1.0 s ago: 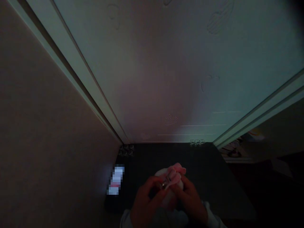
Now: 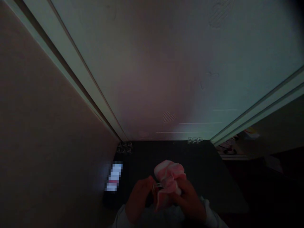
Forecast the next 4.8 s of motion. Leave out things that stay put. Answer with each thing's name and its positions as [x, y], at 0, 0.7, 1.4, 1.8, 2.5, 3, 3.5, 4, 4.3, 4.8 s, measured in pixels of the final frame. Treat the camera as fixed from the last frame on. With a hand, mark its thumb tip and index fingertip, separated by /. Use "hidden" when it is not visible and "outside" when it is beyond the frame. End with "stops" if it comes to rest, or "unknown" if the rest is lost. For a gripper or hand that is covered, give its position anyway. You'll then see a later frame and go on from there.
pink and white striped cloth: [169, 177] [171, 178] [171, 178] [172, 180] [172, 177] [172, 178] [171, 178] [169, 184] [170, 183] [171, 181]
small clear stemmed shot glass: [159, 186] [164, 180] [162, 183] [165, 178] [163, 182] [163, 182] [164, 183] [162, 183] [161, 184] [163, 180]
left hand: [153, 175]/[156, 198] [158, 190]/[160, 181] [158, 177]/[159, 190] [160, 187]/[160, 176] [160, 190]/[159, 183] [158, 187]/[158, 181] [160, 186]/[159, 188] [154, 180]/[156, 189] [152, 177]/[158, 189] [160, 186]/[158, 179]
right hand: [169, 189]/[168, 195] [170, 184]/[168, 182] [169, 186]/[168, 188] [170, 181]/[169, 179] [170, 184]/[169, 185] [169, 184]/[167, 184] [170, 185]/[169, 186] [171, 185]/[164, 184] [170, 184]/[166, 185] [171, 181]/[167, 179]

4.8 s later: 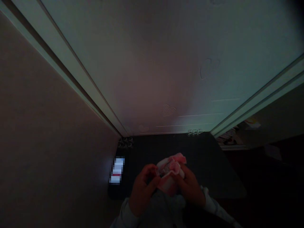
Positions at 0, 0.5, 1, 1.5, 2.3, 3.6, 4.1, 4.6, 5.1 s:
left hand: [160, 176]/[158, 170] [160, 176]/[159, 174] [158, 173]/[158, 176] [158, 172]/[158, 176] [163, 175]/[162, 182] [161, 172]/[162, 172] [158, 172]/[155, 169] [158, 171]/[157, 175] [156, 175]/[159, 170]
right hand: [171, 171]/[167, 170] [170, 173]/[170, 174] [170, 174]/[169, 175] [174, 171]/[167, 172] [169, 174]/[168, 168] [169, 177]/[168, 176] [168, 180]/[166, 181] [168, 175]/[169, 177] [166, 171]/[167, 172]

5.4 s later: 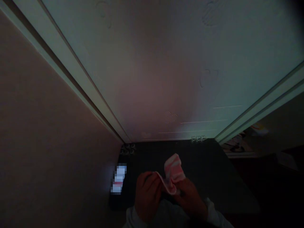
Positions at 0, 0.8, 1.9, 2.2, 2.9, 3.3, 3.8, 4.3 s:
pink and white striped cloth: [172, 175] [173, 171] [170, 190] [170, 191] [170, 191] [172, 182] [167, 173] [165, 169]
left hand: [157, 184]/[163, 179] [163, 182]/[166, 180] [173, 192]/[163, 200] [166, 184]/[166, 195] [167, 187]/[163, 200] [169, 190]/[162, 195] [160, 183]/[163, 181] [163, 186]/[166, 179]
right hand: [171, 188]/[167, 188] [171, 183]/[171, 184] [171, 172]/[168, 176] [172, 171]/[167, 173] [171, 172]/[167, 175] [172, 174]/[171, 181] [165, 182]/[165, 182] [168, 171]/[166, 174]

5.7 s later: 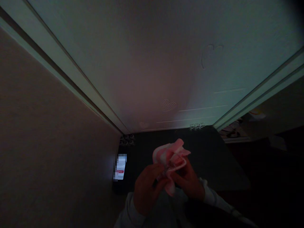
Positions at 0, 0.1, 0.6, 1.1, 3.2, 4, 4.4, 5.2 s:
pink and white striped cloth: [171, 160] [170, 160] [170, 168] [170, 168] [172, 162] [166, 157] stops
small clear stemmed shot glass: [165, 172] [165, 172] hidden hidden [164, 164] [163, 167] [161, 162] [168, 163]
left hand: [167, 180]/[167, 170] [166, 180]/[167, 170] [162, 176]/[169, 174] [158, 175]/[158, 174] [165, 172]/[165, 167] [165, 172]/[165, 160] [163, 169]/[161, 156] [167, 174]/[166, 161]
right hand: [168, 173]/[170, 161] [170, 173]/[170, 159] [169, 175]/[168, 160] [172, 170]/[171, 174] [174, 153]/[166, 161] [167, 163]/[165, 149] unknown

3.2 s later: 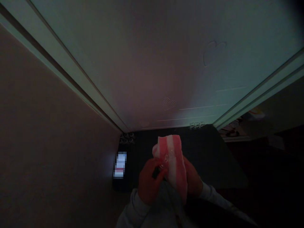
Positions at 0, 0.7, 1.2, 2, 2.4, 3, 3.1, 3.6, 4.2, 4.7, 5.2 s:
pink and white striped cloth: [172, 160] [167, 155] [167, 154] [167, 153] [164, 156] [163, 160] [163, 161] [160, 157] [163, 156] [160, 161] [167, 181]
small clear stemmed shot glass: [164, 162] [163, 165] [161, 160] [168, 161] [167, 162] [165, 163] [165, 164] [165, 167] [171, 176] [163, 173] [160, 182]
left hand: [165, 170]/[165, 164] [165, 170]/[165, 158] [163, 167]/[161, 154] [167, 172]/[166, 159] [158, 161]/[162, 159] [155, 159]/[161, 158] [156, 161]/[159, 156] [162, 166]/[155, 153] [169, 183]/[154, 151] [158, 170]/[162, 168] [160, 172]/[164, 176]
right hand: [174, 151]/[166, 159] [167, 161]/[165, 147] unknown

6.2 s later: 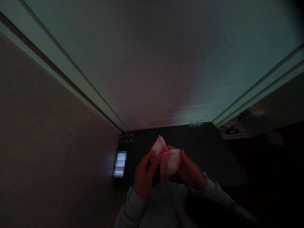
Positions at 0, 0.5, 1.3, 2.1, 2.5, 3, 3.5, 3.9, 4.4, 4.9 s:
pink and white striped cloth: [167, 157] [162, 158] [168, 161] [166, 162] [164, 167] [164, 167] [164, 162] [162, 170] [165, 164] [167, 161]
small clear stemmed shot glass: [153, 158] [155, 164] [163, 166] [157, 167] [154, 168] [152, 168] [157, 169] [156, 165] [156, 161] [156, 158]
left hand: [156, 162]/[154, 153] [162, 165]/[160, 158] [167, 171]/[165, 163] [160, 162]/[161, 166] [159, 162]/[159, 161] [161, 168]/[158, 164] [159, 172]/[158, 165] [158, 179]/[157, 173] [165, 176]/[166, 175] [158, 172]/[159, 172]
right hand: [180, 149]/[166, 148] [177, 152]/[163, 161] [169, 151]/[168, 159] [168, 164]/[165, 167] [171, 164]/[169, 176] [162, 172]/[157, 166] [168, 157]/[164, 163] [159, 169]/[158, 169] [167, 153]/[166, 162] [171, 151]/[161, 152]

